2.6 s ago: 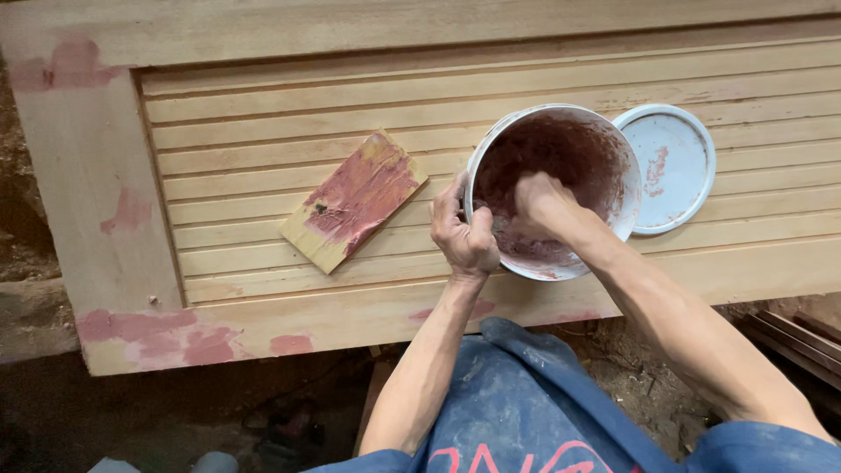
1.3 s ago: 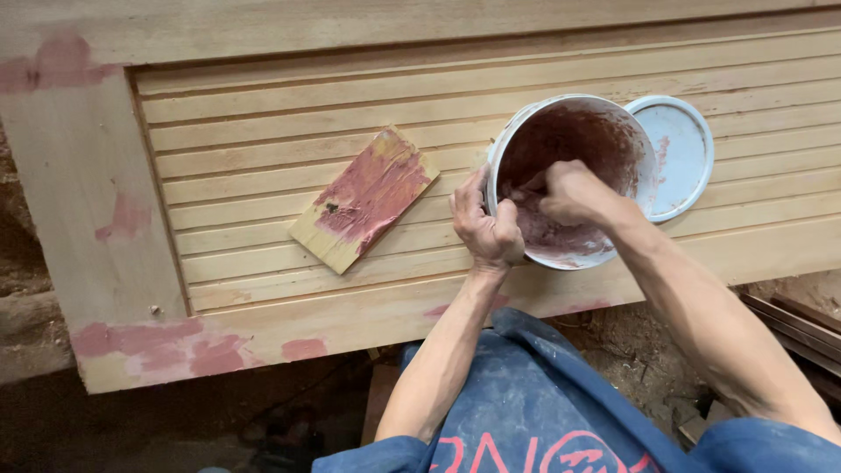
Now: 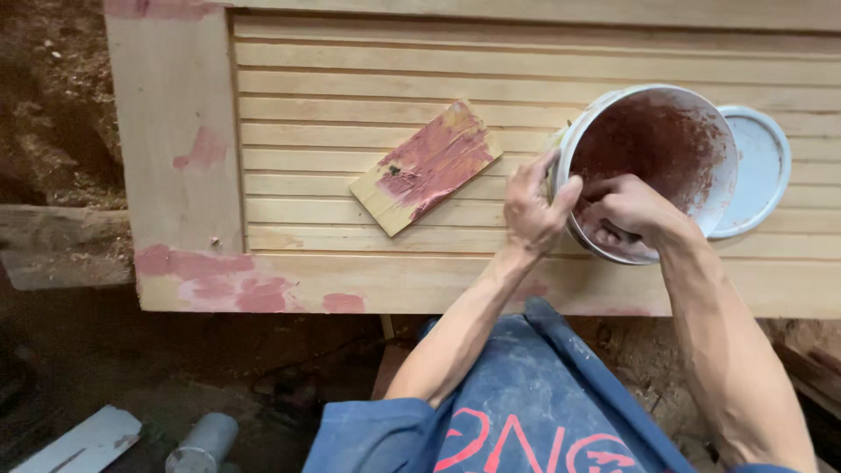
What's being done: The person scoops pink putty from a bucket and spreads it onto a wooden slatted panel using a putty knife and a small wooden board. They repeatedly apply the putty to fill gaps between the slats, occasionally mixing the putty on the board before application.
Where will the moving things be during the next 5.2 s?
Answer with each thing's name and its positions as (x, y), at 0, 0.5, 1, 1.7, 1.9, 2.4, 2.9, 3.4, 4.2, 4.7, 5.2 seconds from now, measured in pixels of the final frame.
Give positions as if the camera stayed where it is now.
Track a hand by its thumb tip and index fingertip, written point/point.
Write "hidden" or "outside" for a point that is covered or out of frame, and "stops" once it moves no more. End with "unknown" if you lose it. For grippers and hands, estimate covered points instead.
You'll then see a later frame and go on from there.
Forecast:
small wooden mixing board: (426, 167) (417, 177) (434, 165) (441, 161) (446, 161) (443, 162) (439, 171) (356, 141) (353, 165) (334, 143) (355, 142)
putty knife: (587, 210) (616, 241) (470, 210) (472, 220) (477, 219) (481, 216) (482, 232) (485, 209) (414, 212) (450, 164) (424, 158)
large white bucket of pink putty: (641, 175) (623, 178) stops
left hand: (569, 181)/(549, 146) (394, 243)/(350, 177) (395, 191)/(401, 188) (386, 187)/(419, 213) (391, 189)/(421, 208) (397, 193)/(418, 201) (394, 196)/(404, 197) (311, 203)/(336, 201) (312, 221)/(330, 205) (304, 188)/(340, 211) (324, 186)/(354, 209)
right hand: (591, 219)/(583, 210) (631, 236)/(614, 195) (465, 218)/(461, 192) (481, 237)/(457, 215) (481, 238)/(466, 216) (487, 207)/(481, 187) (484, 225)/(484, 221) (487, 203)/(486, 198) (415, 217)/(422, 207) (446, 165)/(457, 157) (421, 160)/(429, 150)

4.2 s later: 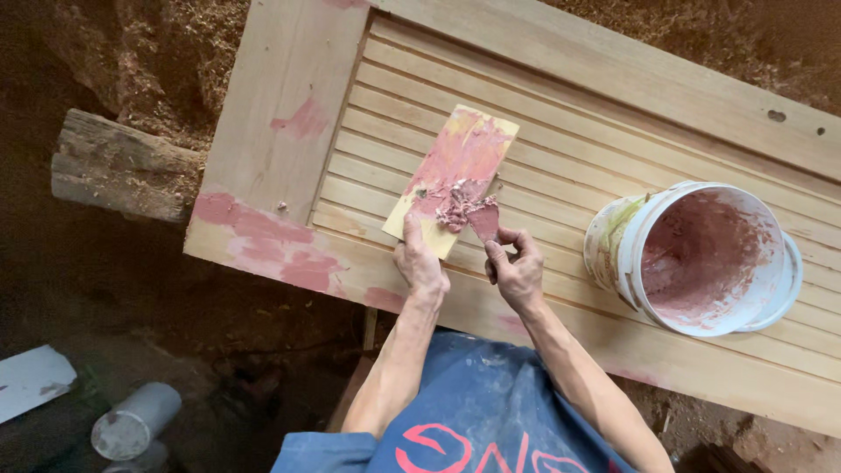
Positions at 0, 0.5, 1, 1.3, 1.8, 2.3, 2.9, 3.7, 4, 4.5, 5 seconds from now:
small wooden mixing board: (452, 180) (435, 156) (449, 161) (419, 145) (437, 143) (438, 159) (449, 154) (666, 166) (695, 168) stops
putty knife: (490, 239) (530, 209) (505, 196) (504, 198) (498, 190) (484, 198) (478, 217) (688, 275) (678, 264) (664, 249) hidden
left hand: (405, 216)/(416, 208) (399, 185)/(416, 217) (413, 189)/(424, 219) (388, 183)/(394, 187) (420, 191)/(414, 217) (415, 195)/(417, 231) (423, 193)/(434, 196) (602, 207)/(598, 242) (643, 212)/(642, 213) stops
right hand: (491, 244)/(498, 237) (527, 208)/(536, 204) (504, 196)/(511, 190) (503, 196)/(507, 194) (494, 186)/(500, 184) (483, 210)/(488, 195) (476, 229)/(472, 209) (689, 292)/(686, 273) (633, 271)/(641, 278) (663, 264)/(658, 254) (639, 278)/(642, 272)

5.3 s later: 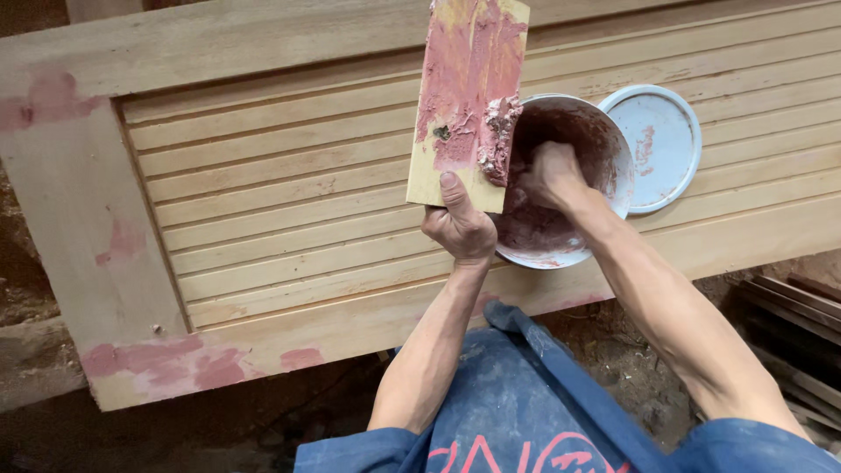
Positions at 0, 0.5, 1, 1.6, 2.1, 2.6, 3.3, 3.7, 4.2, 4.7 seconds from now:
small wooden mixing board: (468, 100) (472, 100) (469, 101) (462, 97) (465, 92) (466, 98) (443, 141) (428, 140) (382, 135) (301, 130)
putty knife: hidden hidden hidden hidden hidden (598, 193) (495, 205) (493, 216) (458, 205) (455, 257)
left hand: (446, 174)/(458, 162) (442, 178)/(451, 161) (441, 176)/(448, 157) (431, 168)/(449, 155) (433, 171)/(447, 157) (430, 172)/(450, 158) (395, 198)/(418, 174) (380, 191)/(409, 175) (338, 208)/(367, 189) (265, 222)/(294, 197)
right hand: (533, 167)/(541, 163) (502, 158)/(500, 166) (501, 191)/(499, 189) (500, 201)/(503, 202) (467, 215)/(458, 207) (584, 204)/(569, 168) (496, 216)/(487, 199) (499, 234)/(485, 219) (464, 189)/(457, 180) (452, 229)/(451, 236)

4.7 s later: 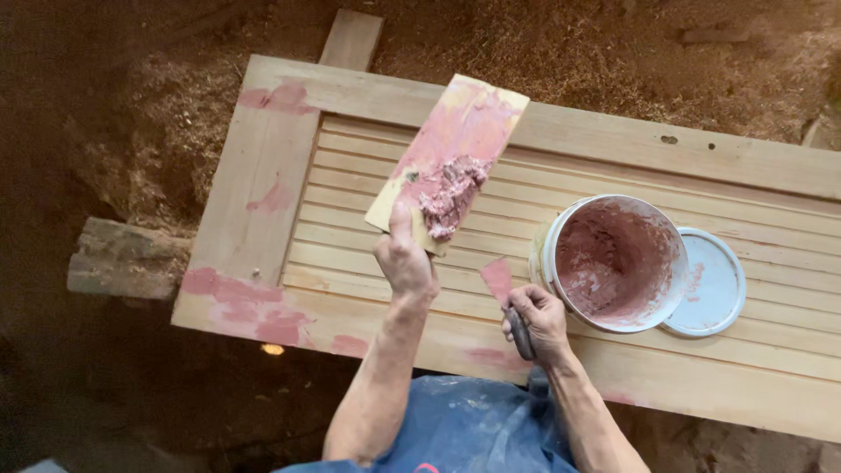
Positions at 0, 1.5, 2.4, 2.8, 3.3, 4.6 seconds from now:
small wooden mixing board: (447, 162) (715, 360) (695, 376) (703, 374) (697, 374) (699, 355)
putty knife: (509, 306) (734, 425) outside (672, 446) (676, 467) (686, 443)
left hand: (396, 208)/(417, 205) (670, 360)/(663, 361) (656, 362)/(644, 363) (661, 357)/(655, 362) (655, 357)/(650, 360) (664, 343)/(653, 347)
right hand: (515, 282)/(511, 289) (722, 433)/(742, 423) outside (684, 450)/(661, 449) (690, 472)/(660, 472) (685, 453)/(678, 432)

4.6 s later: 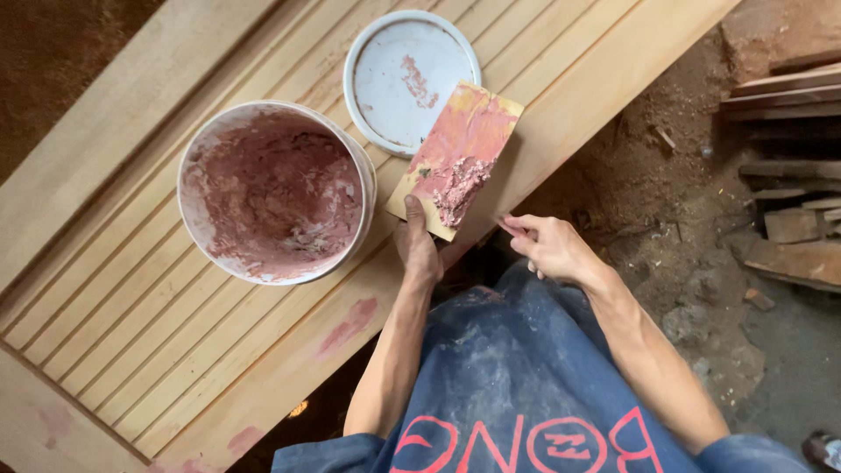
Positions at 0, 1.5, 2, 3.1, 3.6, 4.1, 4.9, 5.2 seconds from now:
small wooden mixing board: (455, 160) (168, 458) (188, 435) (189, 337) (205, 397) outside outside (143, 357)
putty knife: (518, 234) (361, 164) (272, 293) outside outside (144, 472) (207, 451) (225, 343)
large white bucket of pink putty: (276, 192) (276, 192) (276, 192) outside outside outside stops
pale blue round lid: (413, 83) (279, 177) (196, 309) outside outside outside stops
left hand: (407, 196)/(426, 186) outside/(208, 472) outside/(226, 445) (204, 360)/(203, 344) (209, 421)/(235, 398) outside outside (160, 394)/(182, 361)
right hand: (519, 247)/(510, 227) (331, 165)/(339, 177) (219, 299)/(247, 283) outside outside outside/(137, 472) (223, 451)/(209, 454) (233, 354)/(227, 337)

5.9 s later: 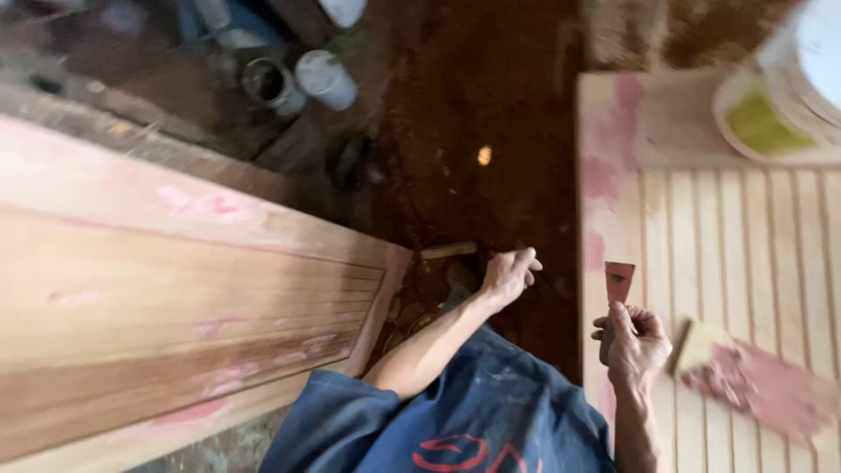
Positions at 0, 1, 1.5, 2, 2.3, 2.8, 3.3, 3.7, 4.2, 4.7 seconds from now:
putty knife: (615, 309) (353, 267) (314, 178) (324, 223) (407, 254) outside outside outside outside hidden
small white pail with handle: (328, 81) (328, 81) (236, 169) (255, 210) (329, 247) outside outside outside outside outside
stained white round lid: (317, 72) (317, 72) (223, 170) (218, 199) (279, 226) outside outside outside outside outside
left hand: (531, 250)/(537, 266) (324, 346)/(336, 343) (321, 325)/(330, 327) (293, 322)/(294, 334) (308, 274)/(301, 264) (604, 447)/(590, 393) outside outside outside outside
right hand: (617, 303)/(621, 310) (339, 270)/(342, 273) (287, 184)/(292, 174) (297, 235)/(302, 220) (360, 275)/(373, 251) outside outside outside outside outside

